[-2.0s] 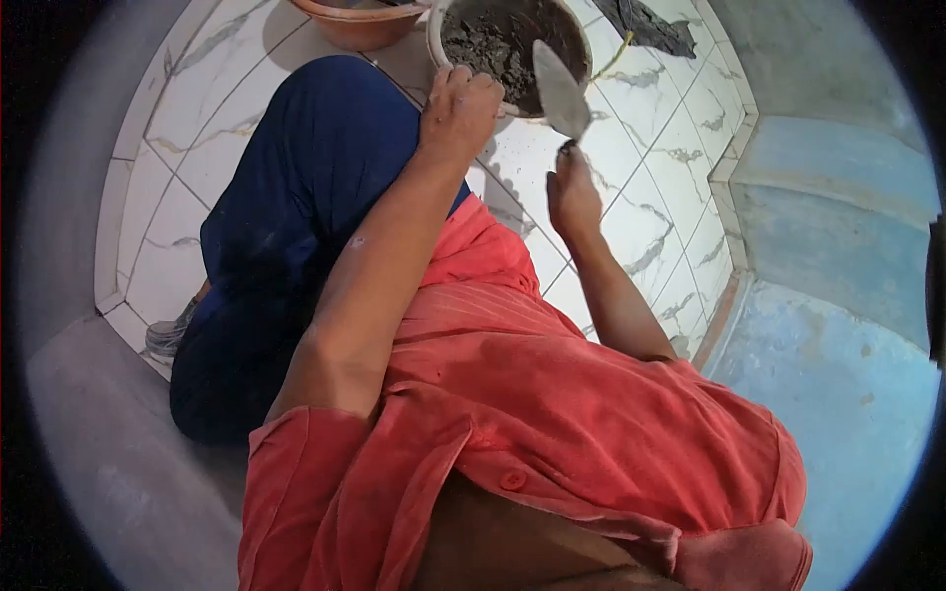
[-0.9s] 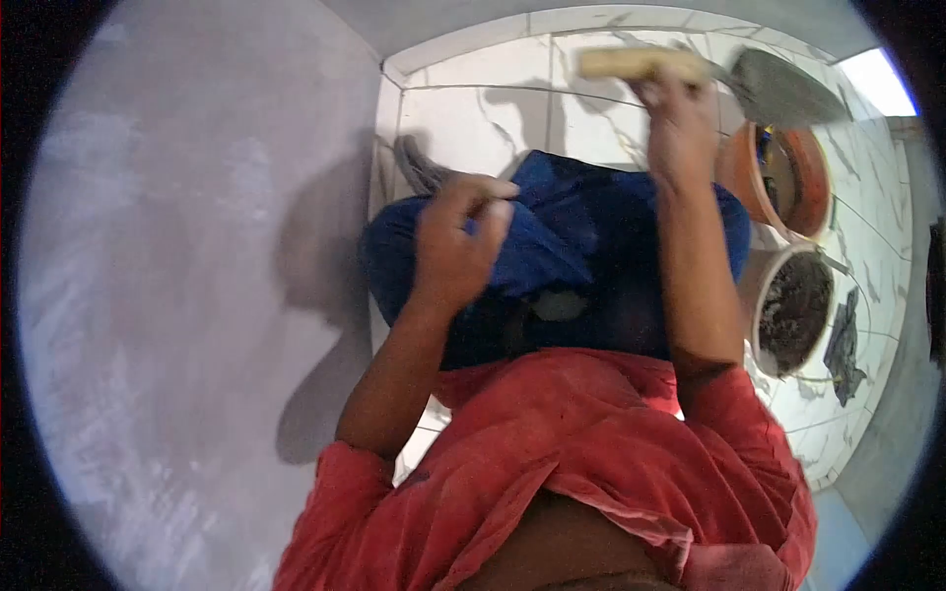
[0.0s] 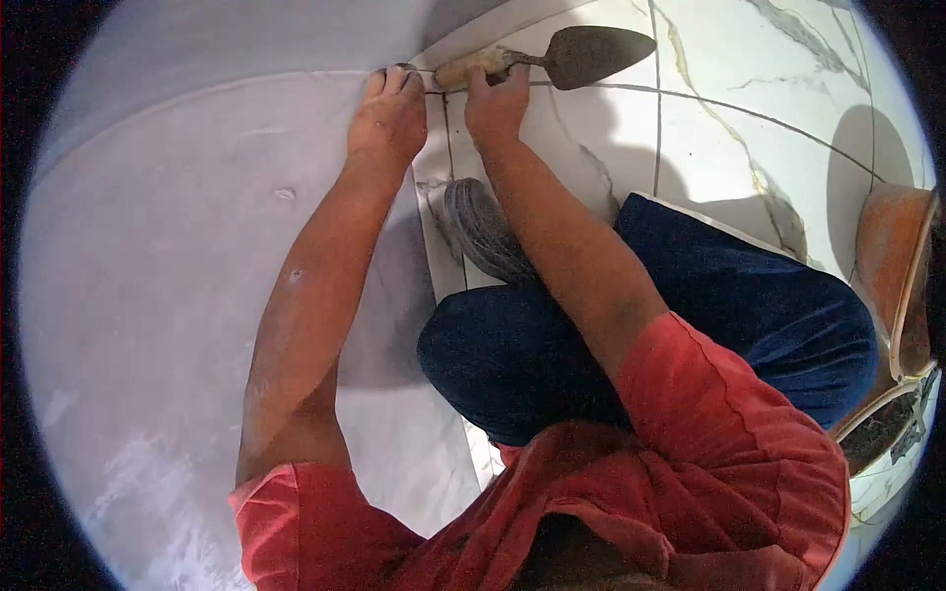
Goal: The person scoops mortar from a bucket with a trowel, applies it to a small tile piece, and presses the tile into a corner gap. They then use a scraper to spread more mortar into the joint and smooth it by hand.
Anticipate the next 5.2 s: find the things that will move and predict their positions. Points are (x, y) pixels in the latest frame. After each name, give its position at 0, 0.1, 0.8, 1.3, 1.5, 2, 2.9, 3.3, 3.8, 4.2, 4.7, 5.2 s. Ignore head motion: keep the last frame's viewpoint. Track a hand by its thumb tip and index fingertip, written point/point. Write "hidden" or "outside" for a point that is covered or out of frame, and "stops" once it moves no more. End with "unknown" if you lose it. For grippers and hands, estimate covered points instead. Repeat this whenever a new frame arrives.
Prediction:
pointed trowel with wooden handle: (553, 61) (544, 61) (562, 67) (566, 71) (546, 68) (547, 67) (548, 77) (563, 73) (548, 80) (575, 70) hidden hidden
left hand: (415, 103)/(413, 87) (412, 103)/(411, 86) (417, 102)/(415, 88) (412, 110)/(413, 96) (405, 110)/(403, 91) (402, 104)/(395, 74) (400, 109)/(395, 76) (403, 111)/(396, 76) (406, 114)/(396, 74) (404, 112)/(399, 75) (572, 321)/(563, 275) outside
right hand: (471, 70)/(499, 59) (468, 72)/(496, 60) (477, 69)/(505, 60) (477, 67)/(512, 58) (470, 71)/(498, 62) (471, 71)/(500, 65) (471, 73)/(500, 67) (470, 69)/(504, 63) (470, 73)/(494, 73) (491, 71)/(522, 61) (824, 262)/(845, 222) unknown

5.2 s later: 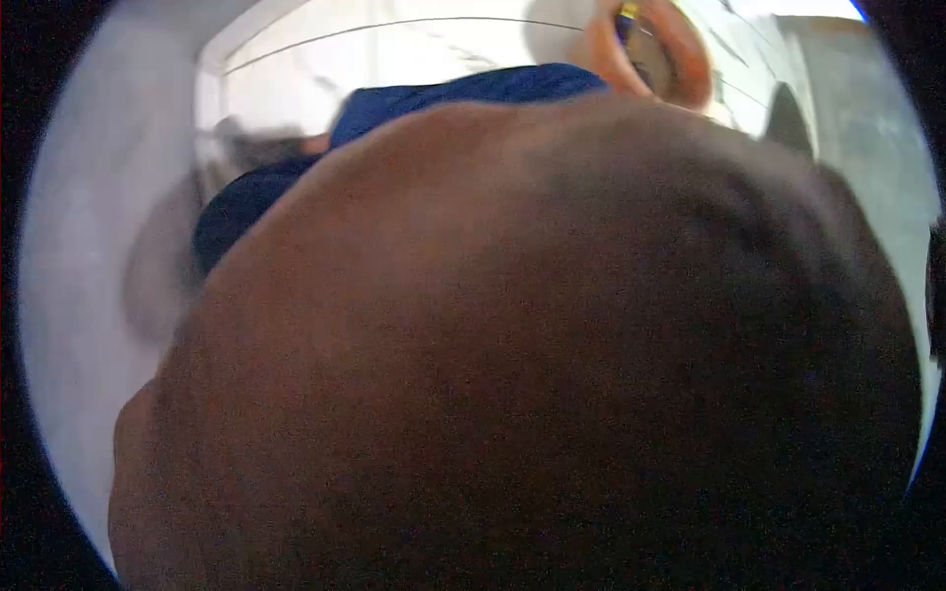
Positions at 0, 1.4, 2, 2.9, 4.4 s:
pointed trowel with wooden handle: (788, 121) (718, 248) (706, 239) (702, 247) (682, 228)
left hand: (685, 352)/(718, 315) (662, 237)/(653, 210) (667, 237)/(662, 214) (689, 210)/(684, 172) (704, 177)/(694, 155)
right hand: (790, 242)/(785, 220) (745, 243)/(756, 248) (739, 225)/(743, 233) (760, 285)/(747, 273) (716, 289)/(718, 271)

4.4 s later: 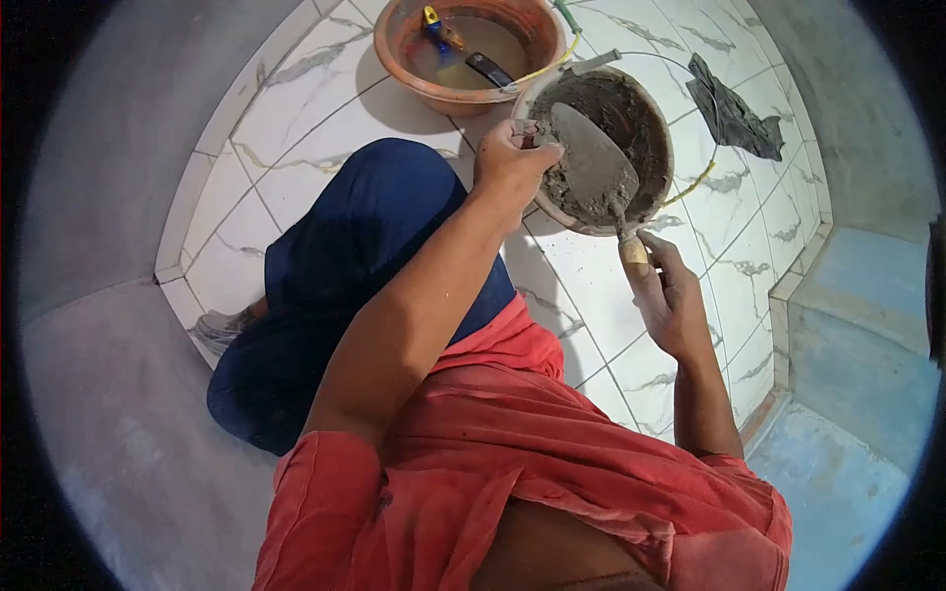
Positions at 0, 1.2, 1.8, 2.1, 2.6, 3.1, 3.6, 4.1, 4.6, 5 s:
pointed trowel with wooden handle: (610, 195) (636, 198) stops
small mortar-covered piece: (542, 139) (165, 269) (315, 163) (371, 146) (207, 240) (159, 261) (158, 270) (157, 272) stops
left hand: (561, 148)/(545, 127) (156, 279)/(160, 268) (299, 160)/(293, 145) (354, 136)/(361, 127) (186, 260)/(202, 234) (137, 284)/(144, 273) (142, 305)/(144, 298) (138, 297)/(142, 283) (144, 296)/(147, 281) (150, 291)/(151, 279)
right hand: (641, 267)/(643, 238) (177, 279)/(186, 253) (322, 186)/(333, 148) (510, 136)/(538, 102) (376, 123)/(393, 91) (158, 272)/(160, 255) (155, 271)/(163, 265) (154, 277)/(158, 273) (160, 275)/(157, 265) (160, 281)/(150, 269)

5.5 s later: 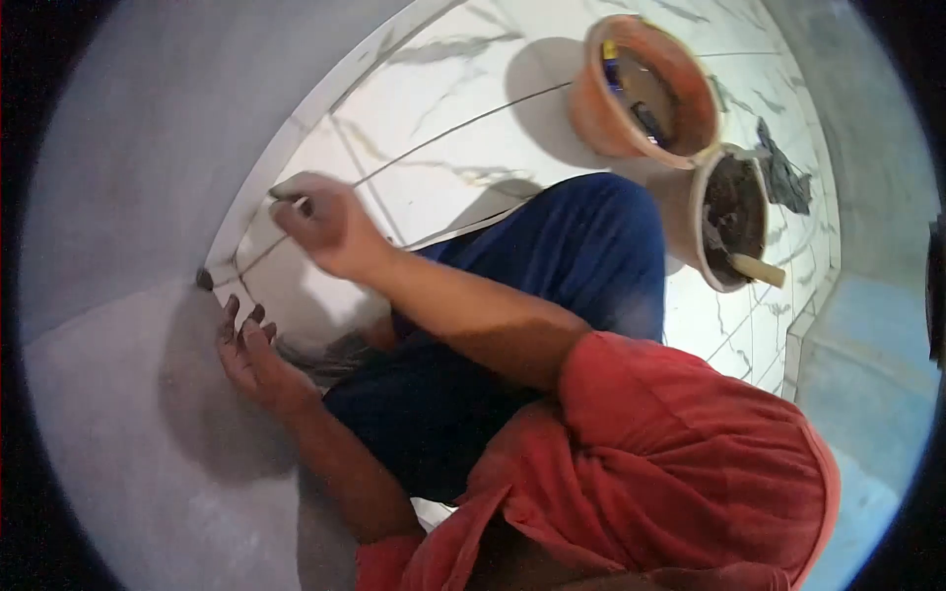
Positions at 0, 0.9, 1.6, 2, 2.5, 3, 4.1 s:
scraper with brown handle: hidden hidden hidden (661, 49) (671, 54) hidden (727, 67)
left hand: (243, 325)/(231, 306) (654, 108)/(651, 97) (610, 91)/(602, 93) (616, 83)/(606, 83) (625, 73)/(618, 74) (644, 69)/(639, 69) (656, 57)/(652, 46)
right hand: (282, 206)/(281, 187) (658, 70)/(642, 60) (631, 63)/(610, 55) (634, 65)/(624, 48) (650, 54)/(644, 49) (671, 84)/(668, 72) (710, 51)/(690, 38)

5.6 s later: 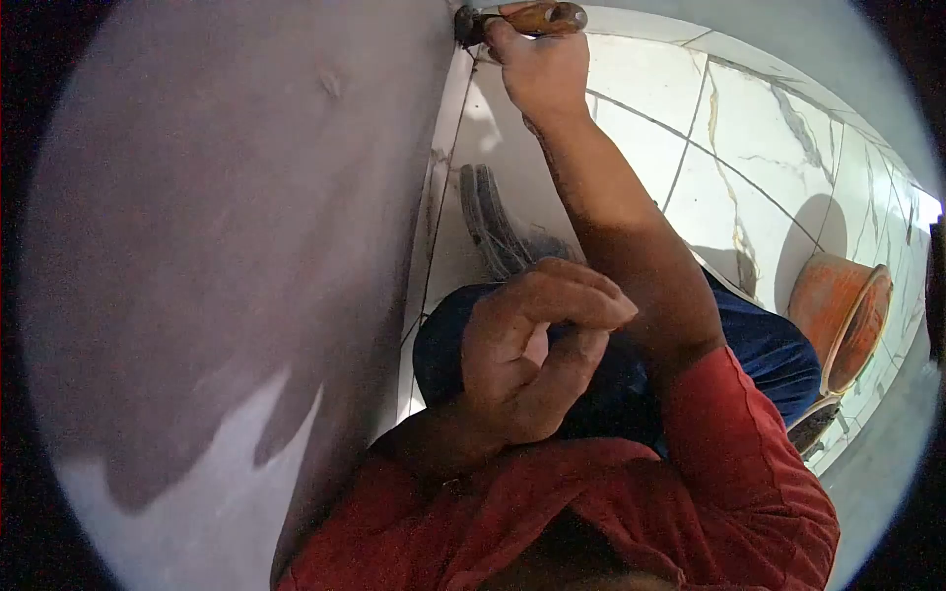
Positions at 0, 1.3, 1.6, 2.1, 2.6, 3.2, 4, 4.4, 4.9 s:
scraper with brown handle: (520, 19) (513, 4) outside (531, 21) outside (519, 2) (658, 68) (886, 351) (844, 412)
left hand: (595, 329)/(602, 313) (616, 324)/(630, 307) (621, 331)/(634, 309) (620, 315)/(633, 296) (626, 326)/(636, 304) (632, 317)/(643, 296) (629, 308)/(632, 285) (614, 272)/(621, 251) (612, 253)/(608, 231)
right hand: (496, 20)/(505, 25) (479, 16)/(486, 5) outside/(499, 6) (504, 26)/(509, 23) outside/(501, 2) outside/(504, 8) (645, 56)/(644, 46) (897, 372)/(899, 343) (836, 414)/(845, 404)

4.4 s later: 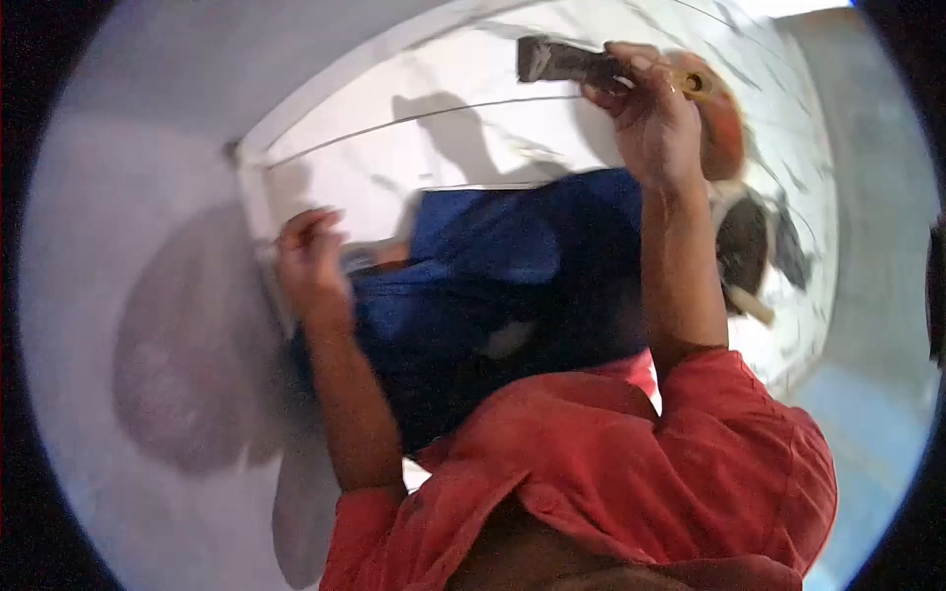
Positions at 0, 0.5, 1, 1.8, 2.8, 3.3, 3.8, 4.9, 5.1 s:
scraper with brown handle: (609, 68) (741, 184) (720, 318) (768, 340) (289, 130) (273, 134) (281, 123) (277, 133) (279, 135)
left hand: (326, 224)/(327, 212) (334, 218)/(335, 210) (685, 299)/(691, 283) (706, 291)/(710, 286) (269, 256)/(258, 245) (265, 242)/(264, 228) (267, 238)/(267, 224) stops
right hand: (642, 63)/(621, 49) (734, 192)/(734, 175) (722, 318)/(721, 308) (775, 347)/(775, 339) (273, 140)/(283, 131) (258, 142)/(269, 138) (267, 122)/(281, 121) (268, 135)/(273, 134) (266, 143)/(271, 139)

